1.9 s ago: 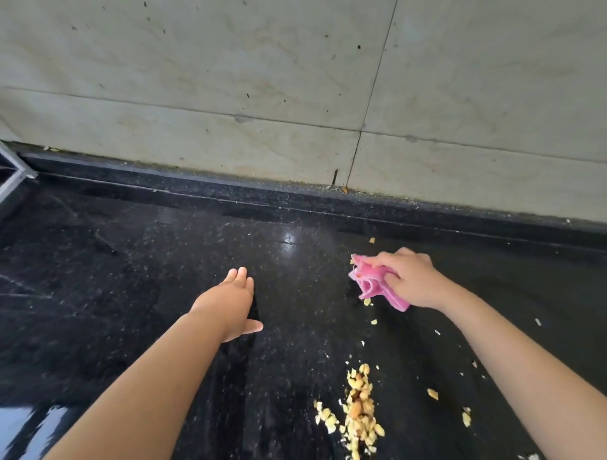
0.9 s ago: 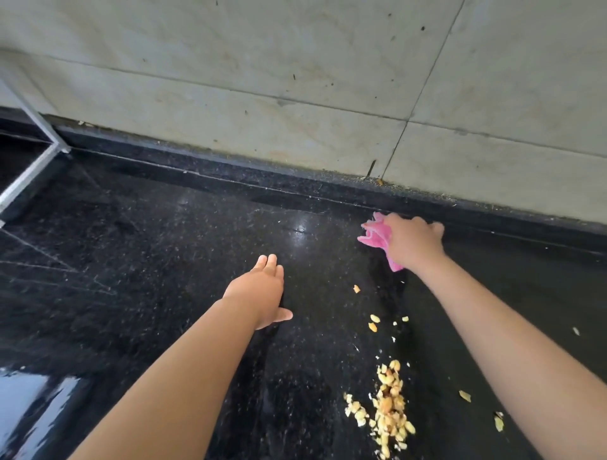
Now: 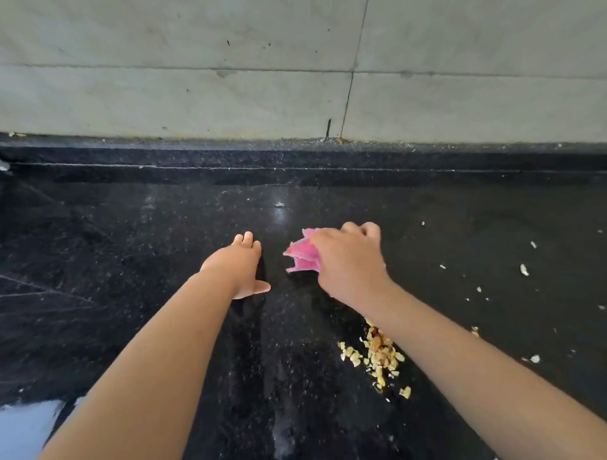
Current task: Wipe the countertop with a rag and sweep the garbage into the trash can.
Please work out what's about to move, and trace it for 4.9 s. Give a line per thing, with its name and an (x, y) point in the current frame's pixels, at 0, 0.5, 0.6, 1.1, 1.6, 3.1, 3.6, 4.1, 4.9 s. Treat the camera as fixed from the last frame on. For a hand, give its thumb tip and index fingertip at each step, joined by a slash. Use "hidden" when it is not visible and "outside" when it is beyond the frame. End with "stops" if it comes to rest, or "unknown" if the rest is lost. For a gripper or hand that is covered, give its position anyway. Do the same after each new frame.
pink rag: (303, 252) (413, 258) (447, 263) (319, 233) (453, 242) (385, 340) (318, 447) (472, 395) outside
pile of peanut crumbs: (379, 353) (379, 353) (379, 353) (379, 353) (379, 353) (379, 353) (379, 353) (498, 334) (496, 342)
left hand: (269, 281)/(257, 238) (268, 282)/(262, 236) (267, 281)/(261, 233) (267, 282)/(260, 237) (266, 281)/(260, 237) (263, 381)/(264, 332) (262, 387)/(260, 332) (261, 436)/(271, 370) outside
right hand: (319, 259)/(308, 239) (428, 270)/(429, 276) (460, 268)/(458, 286) (327, 243)/(325, 220) (471, 233)/(462, 232) (377, 385)/(389, 369) outside/(333, 455) (497, 411)/(493, 398) outside

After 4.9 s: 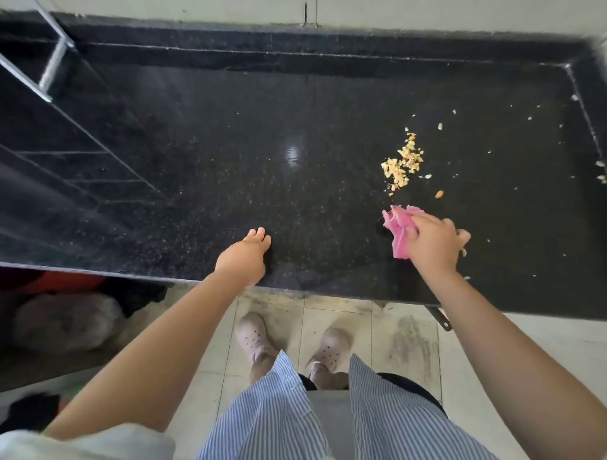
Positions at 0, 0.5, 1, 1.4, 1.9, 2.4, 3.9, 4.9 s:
pink rag: (400, 228) (239, 270) (408, 274) (318, 268) (408, 257) (536, 140) (554, 100) (535, 102)
left hand: (248, 256)/(268, 227) (194, 279)/(207, 246) (276, 283)/(280, 252) (264, 291)/(287, 258) (282, 265)/(280, 265) (359, 161)/(357, 155) (379, 107)/(379, 95) (373, 110)/(379, 95)
right hand: (421, 226)/(412, 224) (257, 306)/(251, 290) (423, 268)/(417, 262) (326, 273)/(323, 263) (427, 253)/(417, 252) (558, 132)/(548, 123) (547, 109)/(568, 102) (540, 103)/(535, 100)

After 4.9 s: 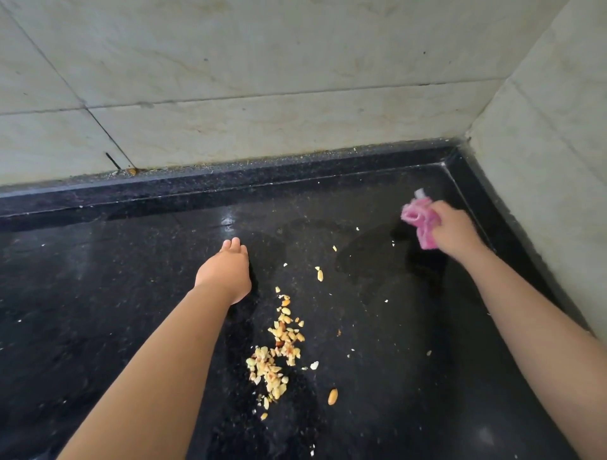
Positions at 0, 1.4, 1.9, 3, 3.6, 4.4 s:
pink rag: (421, 218) (354, 186) (322, 194) (227, 238) (283, 214) (332, 231)
left hand: (230, 266)/(241, 236) (233, 267)/(242, 233) (205, 264)/(211, 238) (143, 286)/(146, 262) (145, 292)/(148, 267) (227, 291)/(229, 259)
right hand: (427, 222)/(421, 213) (365, 198)/(362, 175) (327, 188)/(312, 186) (248, 226)/(238, 239) (293, 207)/(286, 221) (351, 240)/(329, 242)

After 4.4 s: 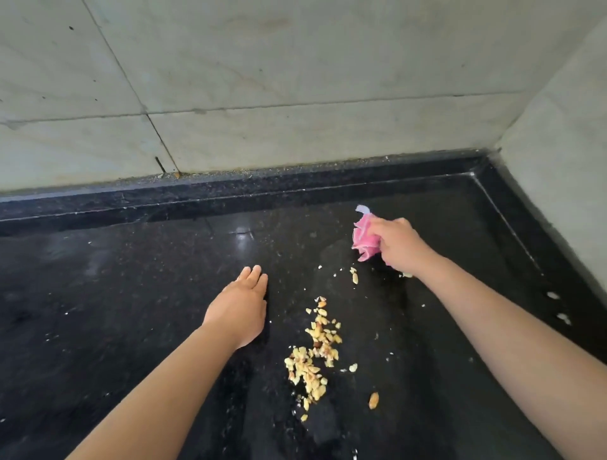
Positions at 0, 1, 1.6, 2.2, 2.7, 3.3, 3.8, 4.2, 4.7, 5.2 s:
pink rag: (366, 235) (319, 291) (408, 214) (461, 253) (462, 330) (527, 300) (538, 316) (511, 372) (539, 345) (458, 334)
left hand: (264, 291)/(265, 260) (241, 286)/(262, 259) (280, 268)/(300, 244) (352, 265)/(364, 240) (388, 280)/(401, 265) (388, 281)/(395, 268) (394, 283)/(392, 272) (397, 290)/(393, 270) (407, 291)/(392, 270) (344, 282)/(348, 259)
right hand: (386, 244)/(363, 246) (337, 296)/(318, 284) (420, 223)/(407, 207) (486, 258)/(460, 249) (485, 342)/(456, 324) (552, 320)/(527, 298) (570, 333)/(544, 324) (543, 384)/(515, 364) (557, 380)/(538, 342) (481, 332)/(464, 313)

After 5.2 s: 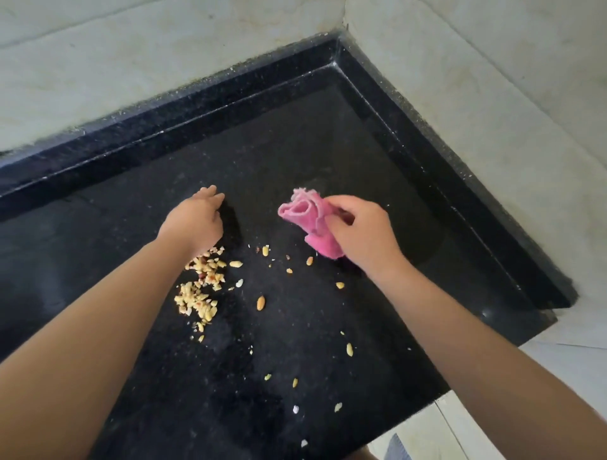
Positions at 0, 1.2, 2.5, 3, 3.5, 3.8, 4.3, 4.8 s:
pink rag: (311, 220) (265, 262) (398, 184) (317, 315) (424, 285) (407, 337) (455, 321) (259, 391)
left hand: (211, 209)/(217, 187) (121, 320)/(127, 278) (266, 289)/(265, 248) (236, 267)/(241, 237) (335, 268)/(337, 239) (325, 272)/(340, 238) (307, 289)/(319, 253) (124, 419)/(138, 366)
right hand: (327, 212)/(314, 201) (268, 286)/(262, 260) (398, 207)/(399, 179) (338, 308)/(317, 296) (433, 297)/(423, 274) (417, 333)/(404, 301) (465, 354)/(459, 331) (263, 383)/(261, 359)

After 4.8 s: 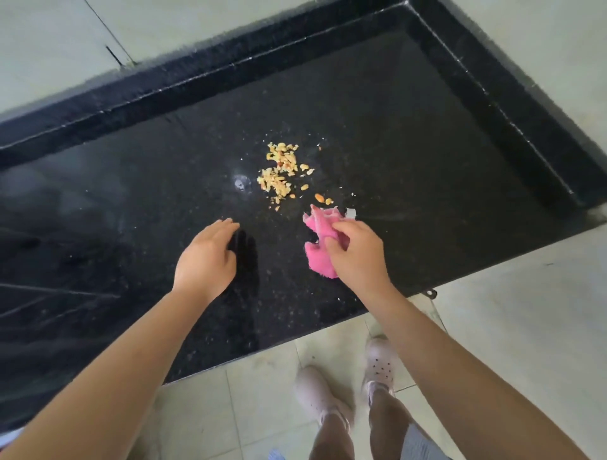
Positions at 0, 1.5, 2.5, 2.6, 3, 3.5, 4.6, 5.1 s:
pink rag: (325, 239) (315, 255) (344, 194) (354, 160) (336, 112) (315, 171) (269, 113) (271, 175)
pile of peanut crumbs: (280, 172) (280, 172) (280, 172) (280, 172) (280, 172) (280, 172) (280, 172) (292, 205)
left hand: (223, 245)/(232, 217) (232, 260)/(220, 242) (222, 241)/(211, 250) (218, 211)/(213, 219) (225, 184)/(209, 166) (226, 189)/(209, 168) (219, 188)/(208, 169) (217, 190)/(204, 171)
right hand: (330, 228)/(328, 219) (318, 250)/(317, 253) (352, 183)/(350, 176) (362, 151)/(358, 142) (348, 111)/(340, 99) (323, 172)/(311, 162) (276, 101)/(269, 111) (283, 176)/(278, 187)

